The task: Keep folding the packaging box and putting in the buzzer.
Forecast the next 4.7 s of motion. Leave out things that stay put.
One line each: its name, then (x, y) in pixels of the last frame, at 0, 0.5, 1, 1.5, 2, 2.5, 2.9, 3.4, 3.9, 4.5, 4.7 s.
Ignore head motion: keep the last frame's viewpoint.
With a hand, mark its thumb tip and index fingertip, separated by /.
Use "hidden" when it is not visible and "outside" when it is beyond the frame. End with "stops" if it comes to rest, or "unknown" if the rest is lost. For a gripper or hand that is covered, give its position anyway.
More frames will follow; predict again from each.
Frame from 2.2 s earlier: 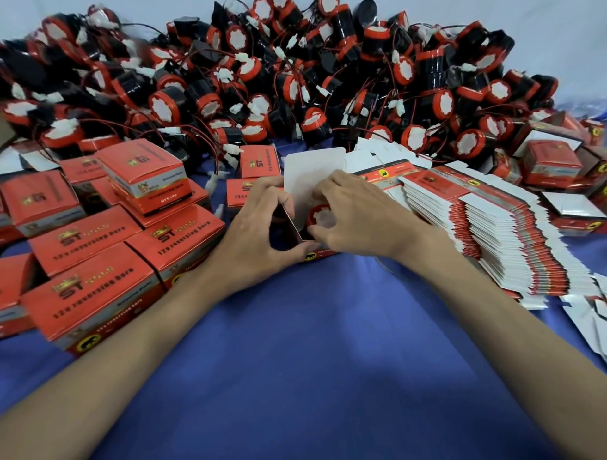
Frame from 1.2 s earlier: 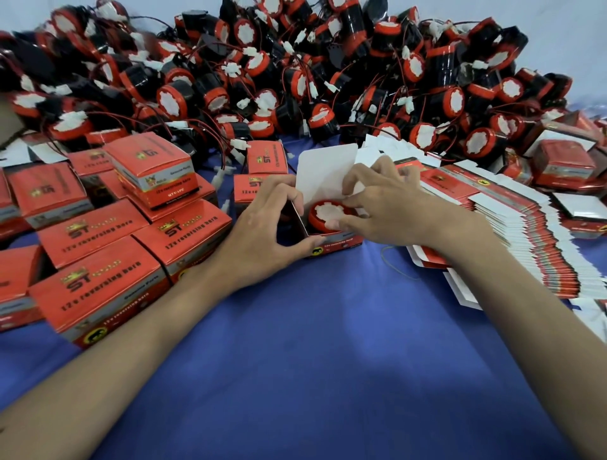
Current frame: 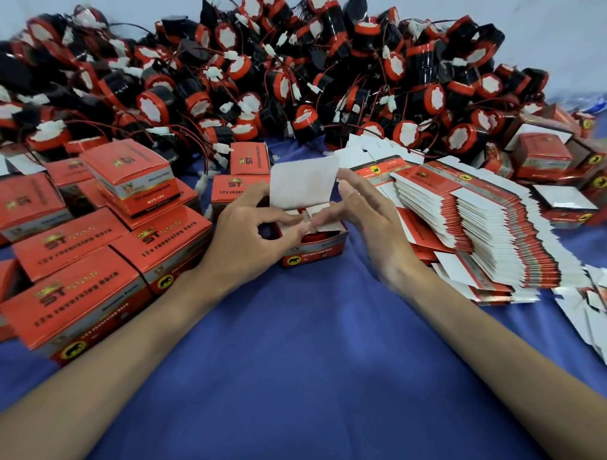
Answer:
red packaging box: (311, 232) (310, 235) (308, 237) (313, 239) (314, 239) (292, 223) (252, 219) (226, 215) stops
red packaging box: hidden hidden hidden hidden hidden hidden (432, 191) (334, 203) (347, 194) (315, 202) (306, 215)
left hand: (303, 223)/(298, 216) (307, 219)/(308, 188) (298, 232)/(305, 203) (300, 239)/(307, 212) (309, 245)/(322, 206) (297, 229)/(306, 212) (283, 207)/(261, 211) (321, 240)/(309, 225) (300, 209)/(244, 141) (308, 219)/(293, 227) (317, 231)/(306, 196)
right hand: (340, 182)/(326, 171) (327, 214)/(324, 199) (324, 230)/(323, 203) (327, 233)/(323, 215) (327, 239)/(315, 230) (353, 200)/(364, 181) (393, 210)/(405, 186) (357, 205)/(339, 201) (438, 150)/(435, 155) (280, 256)/(342, 174) (286, 266)/(316, 189)

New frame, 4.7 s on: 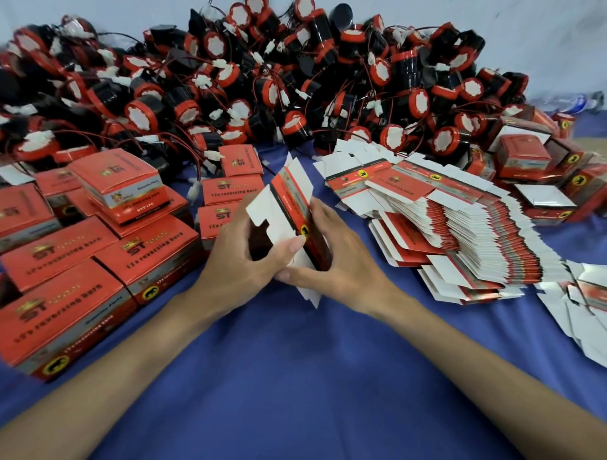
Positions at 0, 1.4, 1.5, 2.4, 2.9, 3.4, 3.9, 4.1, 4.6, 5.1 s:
red packaging box: (294, 218) (301, 211) (293, 221) (298, 214) (310, 237) (307, 237) (312, 238) (311, 241) (311, 258) (314, 268)
left hand: (304, 233)/(294, 199) (269, 214)/(285, 182) (255, 223)/(282, 182) (222, 180)/(253, 170) (278, 208)/(256, 169) (279, 209)/(263, 165) (284, 200)/(275, 156) (284, 203)/(298, 168) (280, 202)/(319, 205) (299, 227)/(321, 222)
right hand: (274, 269)/(304, 193) (314, 277)/(310, 178) (310, 284)/(315, 176) (294, 234)/(319, 169) (315, 217)/(319, 190) (319, 209)/(331, 182) (330, 202)/(345, 167) (331, 198)/(339, 171) (344, 196)/(316, 189) (324, 206)/(305, 215)

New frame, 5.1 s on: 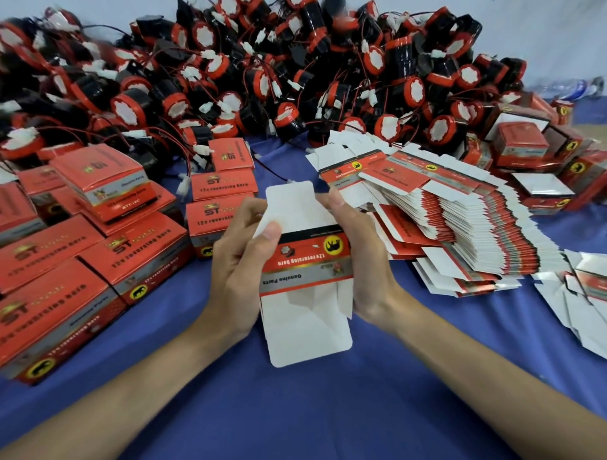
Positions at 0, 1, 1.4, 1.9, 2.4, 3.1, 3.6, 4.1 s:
red packaging box: (303, 264) (290, 249) (297, 232) (277, 224) (287, 241) (282, 216) (296, 217) (300, 216)
left hand: (287, 222)/(310, 215) (264, 210)/(254, 244) (303, 226)/(294, 205) (269, 222)/(271, 236) (282, 245)/(261, 199) (293, 230)/(266, 187) (290, 222)/(267, 188) (285, 217)/(292, 191)
right hand: (312, 199)/(293, 209) (303, 215)/(305, 235) (323, 201)/(315, 202) (303, 217)/(293, 224) (303, 248)/(300, 179) (326, 203)/(344, 164) (294, 228)/(281, 218) (304, 218)/(294, 199)

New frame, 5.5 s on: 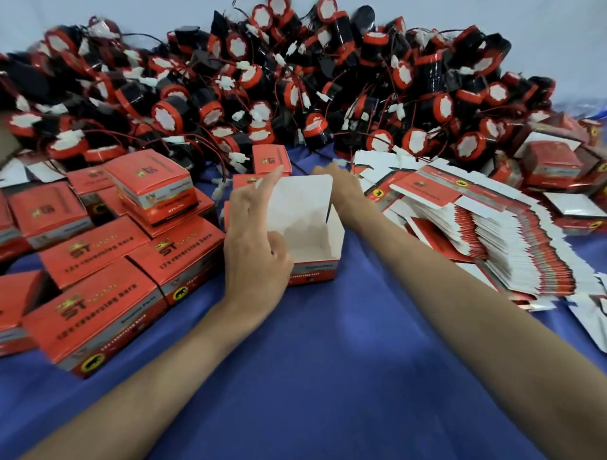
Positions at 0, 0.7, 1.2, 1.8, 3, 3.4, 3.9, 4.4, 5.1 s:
red packaging box: (305, 242) (316, 236) (321, 226) (321, 226) (321, 226) (324, 262) (323, 263) (323, 259) (317, 248)
red and black buzzer: hidden (358, 244) (358, 291) (352, 264) (376, 258) (317, 206) (323, 227) (317, 240) (317, 251)
left hand: (261, 235)/(272, 166) (318, 219)/(287, 171) (373, 278)/(346, 218) (364, 272)/(351, 223) (346, 281)/(347, 222) (303, 231)/(309, 209) (299, 237)/(295, 213) (307, 249)/(295, 214) (302, 255)/(301, 235)
right hand: (315, 180)/(319, 175) (426, 199)/(439, 223) (422, 184)/(420, 197) (395, 206)/(400, 222) (338, 289)/(332, 224) (299, 243)/(276, 188) (325, 250)/(295, 204) (326, 251)/(282, 207) (294, 249)/(304, 235)

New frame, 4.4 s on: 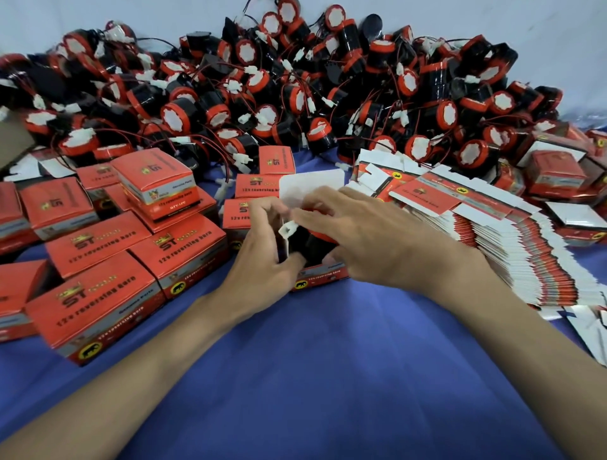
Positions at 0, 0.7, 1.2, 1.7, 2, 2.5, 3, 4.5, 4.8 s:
red packaging box: (316, 258) (310, 247) (312, 248) (314, 251) (312, 250) (310, 249) (309, 247) (321, 260) (319, 263)
left hand: (303, 249)/(292, 214) (298, 255)/(297, 235) (300, 265)/(293, 240) (299, 262)/(291, 234) (291, 242)/(287, 234) (291, 241)/(288, 232) (287, 243)/(287, 231) (336, 239)/(321, 219) (314, 227)/(323, 223)
right hand: (322, 252)/(280, 207) (289, 248)/(301, 235) (304, 247)/(296, 252) (292, 265)/(285, 249) (292, 251)/(288, 247) (304, 256)/(288, 250) (298, 260)/(296, 265) (360, 218)/(361, 188) (342, 231)/(323, 222)

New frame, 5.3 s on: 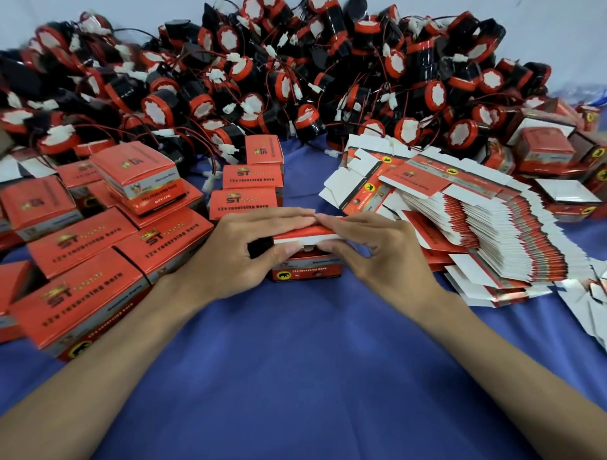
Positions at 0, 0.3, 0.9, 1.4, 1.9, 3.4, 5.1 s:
red packaging box: (307, 251) (307, 251) (309, 253) (312, 254) (311, 247) (257, 204) (257, 204)
red packaging box: hidden hidden hidden hidden hidden (365, 183) (304, 229)
left hand: (298, 237)/(309, 204) (300, 243)/(309, 215) (314, 254)/(316, 221) (314, 252)/(319, 221) (316, 256)/(318, 213) (309, 225)/(311, 201) (315, 250)/(299, 207)
right hand: (324, 240)/(321, 210) (335, 246)/(328, 224) (330, 253)/(322, 225) (362, 260)/(327, 226) (338, 255)/(331, 240) (408, 181)/(401, 180) (302, 270)/(324, 186)

